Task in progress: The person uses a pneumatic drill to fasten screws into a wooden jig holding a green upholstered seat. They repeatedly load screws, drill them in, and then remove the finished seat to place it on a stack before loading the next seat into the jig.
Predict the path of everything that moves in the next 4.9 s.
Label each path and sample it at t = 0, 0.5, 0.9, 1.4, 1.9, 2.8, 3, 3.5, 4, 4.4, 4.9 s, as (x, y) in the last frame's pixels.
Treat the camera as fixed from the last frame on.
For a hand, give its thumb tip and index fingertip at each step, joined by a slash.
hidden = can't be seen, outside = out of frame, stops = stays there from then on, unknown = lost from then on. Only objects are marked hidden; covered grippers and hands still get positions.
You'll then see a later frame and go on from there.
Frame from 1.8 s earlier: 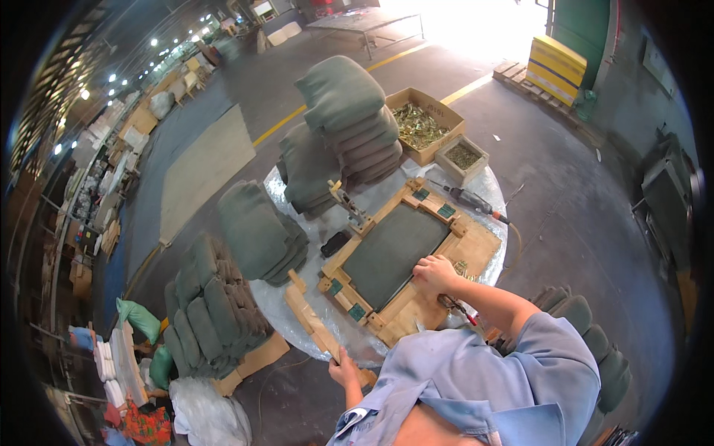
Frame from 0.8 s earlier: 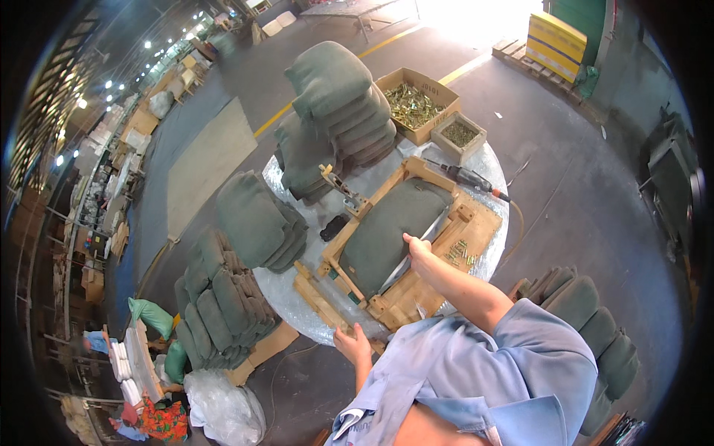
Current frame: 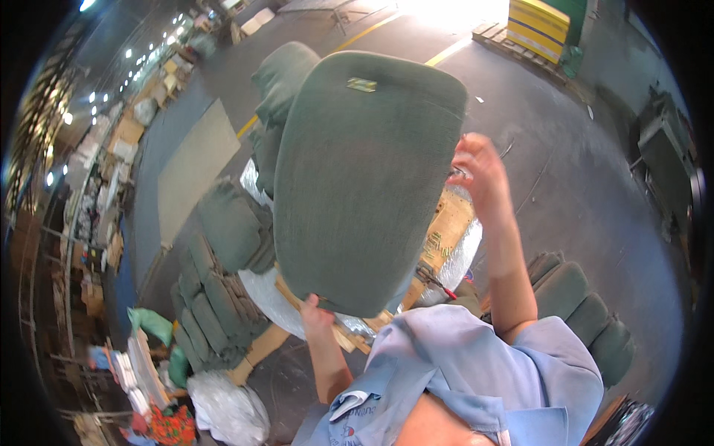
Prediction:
green upholstered seat: (366, 181) (371, 288) (348, 256) (331, 291) (297, 245) (274, 152) (275, 153) (283, 152) stops
left hand: (310, 294)/(311, 274) (310, 308)/(310, 301) (306, 280)/(320, 273) (328, 310)/(345, 294) (331, 305)/(331, 294) (267, 177)/(270, 179) (267, 178)/(270, 181) (271, 173)/(273, 178) (272, 184)/(257, 188) (271, 234)/(244, 217) (261, 235)/(240, 216)
right hand: (463, 173)/(448, 150) (429, 235)/(427, 238) (366, 269)/(338, 227) (394, 268)/(385, 265) (357, 246)/(354, 246) (385, 258)/(384, 246) stops

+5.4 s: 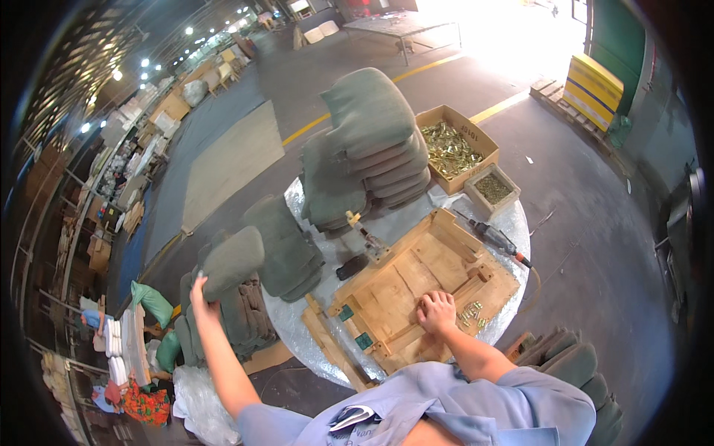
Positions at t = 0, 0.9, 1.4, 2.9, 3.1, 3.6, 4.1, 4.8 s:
green upholstered seat: (229, 263) (341, 314) (372, 297) (407, 282) (415, 281) (414, 277) (408, 281) (404, 287)
left hand: (203, 280)/(206, 278) (349, 363)/(299, 328) (287, 347)/(303, 313) (373, 344)/(370, 341) (375, 343)/(371, 340) (422, 286)/(411, 282) (445, 243)/(435, 234) (447, 247)/(437, 238)
right hand: (418, 311)/(422, 300) (443, 364)/(410, 326) (538, 317)/(517, 287) (458, 253)/(447, 258) (460, 257)/(448, 266) (468, 226)/(476, 229) (449, 230)/(456, 234) (450, 236)/(457, 235)

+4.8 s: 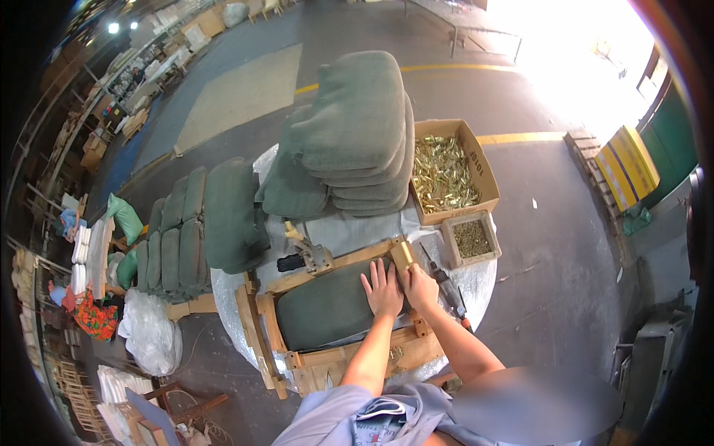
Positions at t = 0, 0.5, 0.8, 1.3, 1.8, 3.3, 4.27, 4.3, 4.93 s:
red-handled toggle clamp: (367, 378) (367, 378) (367, 378) (367, 378) (367, 378) (375, 371) (351, 365) (352, 365) (366, 380)
left hand: (397, 283)/(391, 268) (309, 316)/(289, 306) (284, 311)/(268, 301) (299, 285)/(289, 270) (298, 283)/(292, 272) (337, 361)/(336, 342) (334, 354)/(334, 318) (334, 354)/(335, 319) unknown
right hand: (404, 275)/(412, 276) (377, 255)/(379, 246) (376, 255)/(377, 246) (377, 255)/(376, 247) (378, 254)/(375, 248) (378, 404)/(384, 392) (347, 357)/(358, 357) (347, 355)/(358, 356) (384, 384)/(384, 387)

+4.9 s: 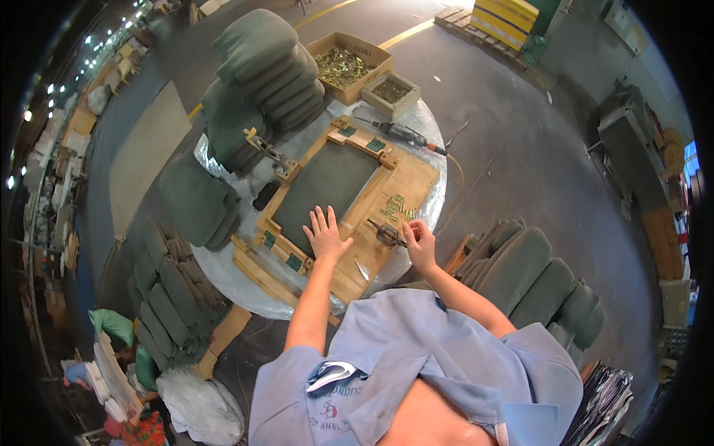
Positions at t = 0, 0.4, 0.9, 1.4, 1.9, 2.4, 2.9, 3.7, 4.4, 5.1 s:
wooden jig with hinged flaps: (346, 210) (346, 210) (346, 210) (346, 210) (346, 210) (341, 209) (341, 202) (336, 206) (332, 209) (321, 219)
yellow-handled toggle clamp: (272, 155) (272, 155) (272, 155) (272, 155) (272, 155) (272, 155) (272, 155) (272, 155) (267, 156) (258, 165)
right hand: (406, 226)/(408, 232) (436, 223)/(419, 225) (359, 229)/(372, 234) (361, 217)/(370, 224) (356, 215)/(368, 219) (330, 157)/(324, 140) (330, 155)/(322, 142) (316, 151)/(321, 147) (262, 127)/(263, 140) (238, 155)/(244, 146)

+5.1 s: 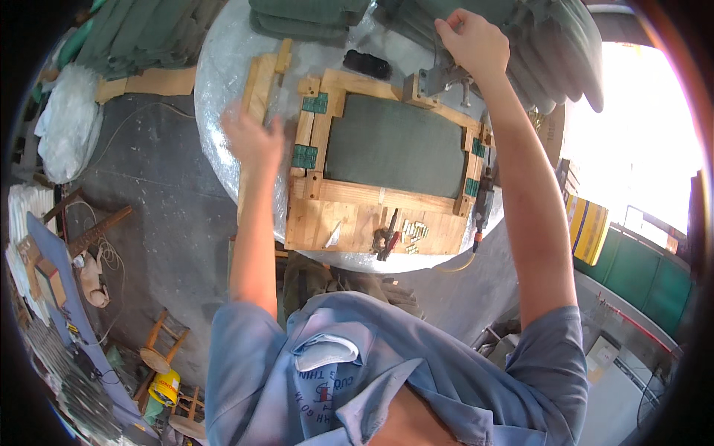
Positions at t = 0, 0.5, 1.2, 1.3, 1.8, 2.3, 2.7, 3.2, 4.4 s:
wooden guide bar with holes: (252, 139) (238, 152) (383, 117) (390, 115) (401, 117) (398, 112) (396, 111) (397, 112) (400, 116)
yellow-handled toggle clamp: (446, 71) (449, 81) (444, 83) (442, 83) (441, 84) (444, 79) (446, 85) (445, 84) (448, 89)
left hand: (279, 116)/(250, 104) (225, 188)/(205, 168) (394, 122)/(417, 104) (408, 117)/(430, 105) (420, 130)/(427, 110) (418, 129)/(416, 109) (420, 134)/(414, 118) stops
right hand: (439, 24)/(452, 30) (443, 21)/(453, 25) (441, 18)/(453, 23) (441, 18)/(454, 24) (441, 18)/(453, 25) (444, 13)/(457, 16) outside/(446, 2) outside/(450, 6) (440, 24)/(440, 38)

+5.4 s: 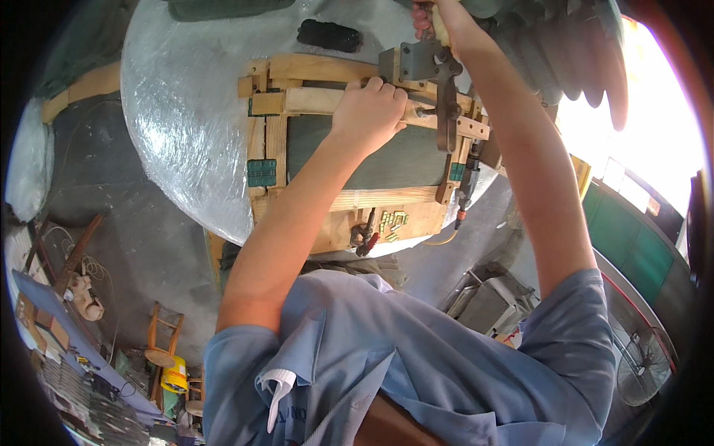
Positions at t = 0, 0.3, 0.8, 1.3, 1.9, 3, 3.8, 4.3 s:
wooden guide bar with holes: (374, 107) (366, 101) (408, 110) stops
wooden jig with hinged flaps: (359, 178) (359, 178) (373, 174) (369, 167) (371, 169) (384, 182) stops
yellow-handled toggle clamp: (435, 69) (421, 62) stops
left hand: (398, 124)/(388, 103) (397, 118)/(384, 94) (227, 119)/(223, 126) (229, 125)/(222, 135) (229, 114)/(222, 127) (280, 237)/(267, 231) (355, 227)/(352, 223) (395, 214)/(392, 205)
right hand: outside/(422, 7) outside (485, 133)/(484, 130) (463, 136)/(463, 134) (462, 133)/(464, 129) (400, 222)/(403, 204) (387, 214)/(395, 199) (419, 206)/(417, 205)

